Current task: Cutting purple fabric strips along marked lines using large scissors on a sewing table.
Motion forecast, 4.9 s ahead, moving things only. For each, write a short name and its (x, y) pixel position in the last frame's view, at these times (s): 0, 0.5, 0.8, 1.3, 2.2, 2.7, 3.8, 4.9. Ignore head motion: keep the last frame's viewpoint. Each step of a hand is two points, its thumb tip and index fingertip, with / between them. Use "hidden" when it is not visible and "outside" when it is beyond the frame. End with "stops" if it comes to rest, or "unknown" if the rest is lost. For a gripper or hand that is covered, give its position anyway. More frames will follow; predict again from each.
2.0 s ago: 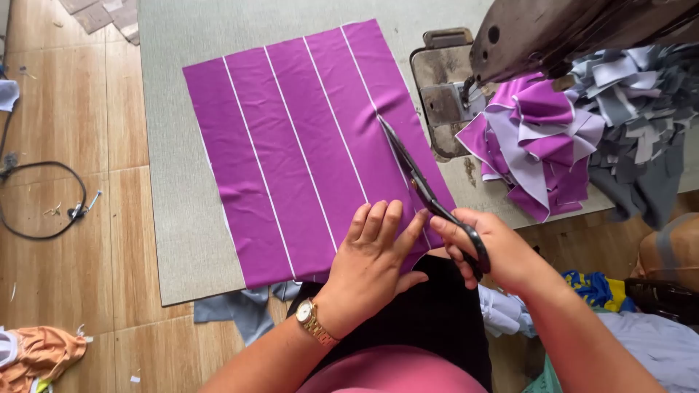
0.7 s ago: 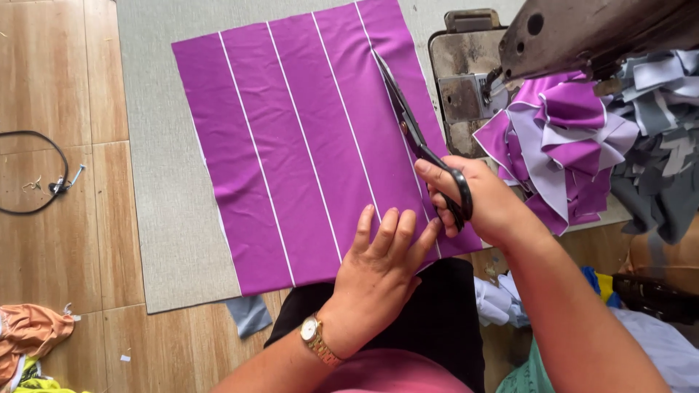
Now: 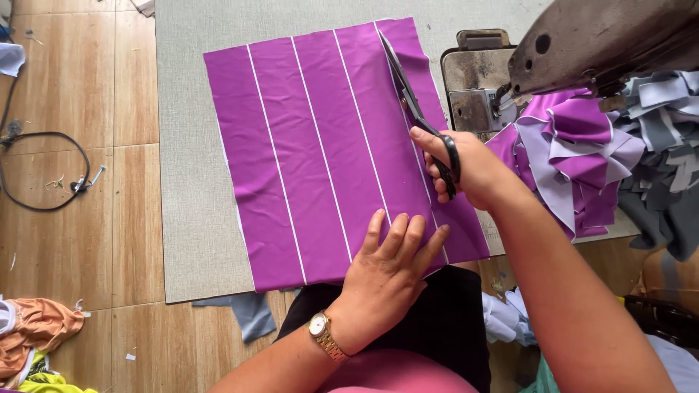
large black-handled scissors: (415, 109) (406, 93) (402, 85) (369, 92) (378, 102) (378, 102) (383, 107) (453, 175)
purple fabric sheet with white lines: (336, 153) (336, 152) (336, 150) (312, 163) (330, 168) (327, 164) (334, 172) (339, 144)
purple fabric strip: hidden hidden hidden (419, 90) (573, 203) hidden (574, 137) (574, 137)
left hand: (424, 281)/(446, 227) (419, 281)/(442, 226) (420, 277)/(441, 224) (416, 280)/(433, 235) (425, 282)/(440, 222) (420, 280)/(442, 218) (403, 272)/(394, 225) (343, 62)/(338, 15)
right hand: (412, 131)/(429, 158) (396, 103)/(416, 131) (390, 97)/(412, 117) (354, 145)/(385, 130) (695, 166)/(698, 154) unknown

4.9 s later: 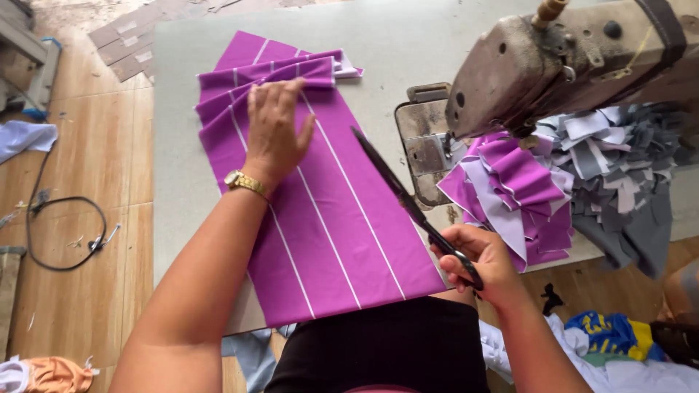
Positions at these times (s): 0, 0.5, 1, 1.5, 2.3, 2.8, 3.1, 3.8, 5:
large black-handled scissors: (415, 212) (454, 261) (497, 345) (486, 349) (453, 344) (453, 340) (453, 336) (454, 342) (437, 319)
purple fabric sheet with white lines: (317, 191) (315, 188) (321, 197) (312, 195) (307, 193) (308, 193) (305, 196) (308, 198) (305, 203)
left hand: (314, 122)/(305, 86) (337, 196)/(313, 143) (351, 215)/(323, 155) (366, 275)/(343, 220) (368, 278)/(344, 221) (371, 283)/(345, 222) (376, 294)/(347, 228) (386, 306)/(360, 239) (382, 328)/(374, 280)
right hand: (439, 261)/(436, 250) (477, 326)/(471, 311) outside outside/(506, 392) outside outside outside/(462, 377) outside (459, 378)/(458, 386)

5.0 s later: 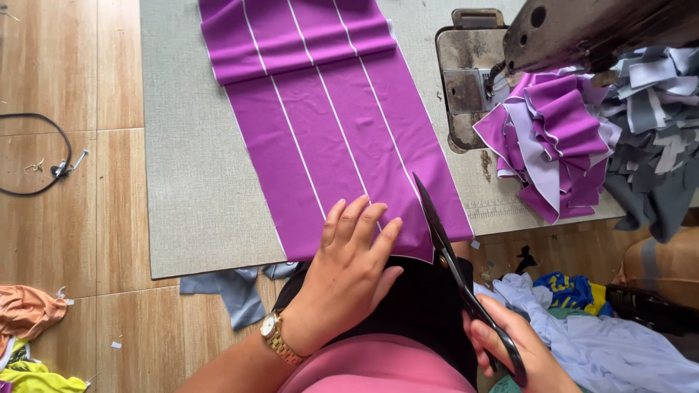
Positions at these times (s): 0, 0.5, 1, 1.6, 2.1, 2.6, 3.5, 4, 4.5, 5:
large black-handled scissors: (453, 267) (466, 292) (457, 272) (454, 265) (449, 263) (454, 273) (450, 267) stops
purple fabric sheet with white lines: (328, 131) (332, 129) (335, 125) (339, 126) (339, 125) (343, 123) (347, 123) (349, 122) (352, 119) (356, 121)
left hand: (400, 272)/(399, 222) (403, 281)/(402, 230) (390, 267)/(396, 219) (396, 263)/(401, 216) (398, 264)/(398, 213) (401, 256)/(401, 199) (387, 220)/(368, 158) (395, 247)/(376, 181) (382, 234)/(354, 168) (379, 231)/(349, 164)
right hand: (469, 323)/(464, 331) (485, 353)/(465, 342) (472, 332)/(477, 340) (468, 325)/(472, 329) (464, 321)/(459, 326) (472, 331)/(465, 338) (463, 326)/(464, 330) (460, 318)/(459, 326) stops

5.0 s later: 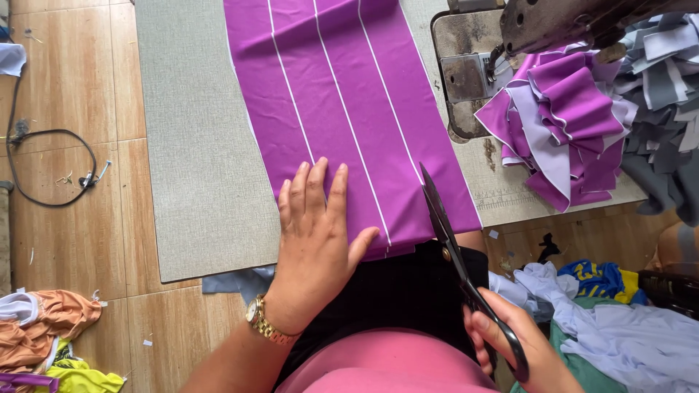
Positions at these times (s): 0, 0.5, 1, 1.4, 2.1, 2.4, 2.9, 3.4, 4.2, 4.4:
large black-handled scissors: (457, 260) (459, 266) (460, 262) (460, 264) (461, 274) (451, 255) (459, 258) (455, 248) (438, 224) (437, 219)
purple fabric sheet with white lines: (347, 122) (348, 123) (357, 152) (360, 155) (345, 146) (346, 139) (346, 140) (343, 141) stops
left hand: (378, 232)/(342, 167) (388, 211)/(361, 147) (391, 207)/(363, 145) (390, 206)/(363, 145) (394, 236)/(365, 170) (383, 218)/(350, 152) (393, 241)/(361, 174) (393, 247)/(360, 179) (396, 232)/(364, 166) (396, 234)/(378, 172)
right hand: (469, 313)/(468, 328) (469, 326)/(487, 341) (475, 323)/(490, 338) (475, 325)/(491, 339) (477, 336)/(472, 345) (462, 317)/(469, 325) (472, 319)/(470, 325) (470, 304)/(474, 318) (452, 273)/(453, 288) (448, 272)/(460, 289)

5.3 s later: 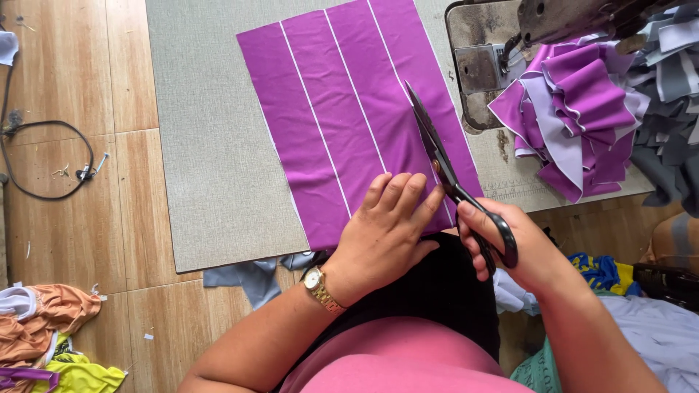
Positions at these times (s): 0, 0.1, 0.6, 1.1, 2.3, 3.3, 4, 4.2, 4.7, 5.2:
large black-handled scissors: (447, 175) (443, 167) (436, 140) (420, 107) (402, 64) (383, 73) stops
purple fabric sheet with white lines: (354, 122) (354, 122) (358, 122) (359, 122) (358, 124) (333, 126) (345, 126) (347, 125) (345, 125) (335, 129)
purple fabric strip: hidden hidden hidden hidden hidden (435, 103) (522, 99) (551, 97) (610, 95) (610, 95)
left hand: (438, 243)/(442, 189) (440, 245)/(443, 193) (436, 247)/(447, 191) (430, 245)/(447, 196) (427, 244)/(451, 189) (425, 245)/(438, 195) (426, 238)/(439, 188) (426, 239)/(440, 189) (430, 239)/(440, 191) (423, 241)/(408, 186)
right hand: (461, 205)/(465, 235) (456, 197)/(461, 225) (448, 165)/(455, 198) (426, 128)/(435, 164) (391, 88)/(417, 107) (450, 214)/(449, 147) unknown

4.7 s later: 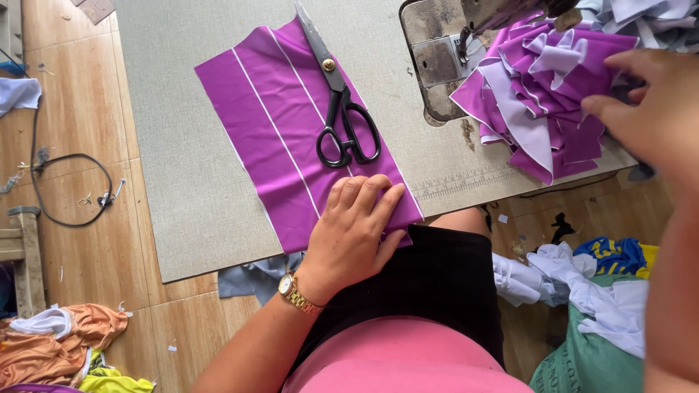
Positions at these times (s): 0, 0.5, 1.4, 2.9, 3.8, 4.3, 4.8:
large black-handled scissors: (335, 80) (338, 82) (438, 118) (463, 263) (446, 243) (452, 258) (446, 252)
purple fabric sheet with white lines: (303, 133) (296, 138) (336, 129) (319, 129) (320, 127) (324, 134) (328, 135)
left hand: (398, 236)/(401, 187) (394, 239)/(372, 186) (305, 16)/outside (368, 212)/(353, 160) (378, 227)/(379, 195) (380, 241)/(387, 222) (385, 243)/(387, 225)
right hand: (582, 111)/(599, 65) (338, 150)/(359, 118) (461, 180)/(452, 164) (508, 336)/(489, 327) (479, 305)/(481, 309) (486, 321)/(477, 324) (478, 317)/(490, 326)

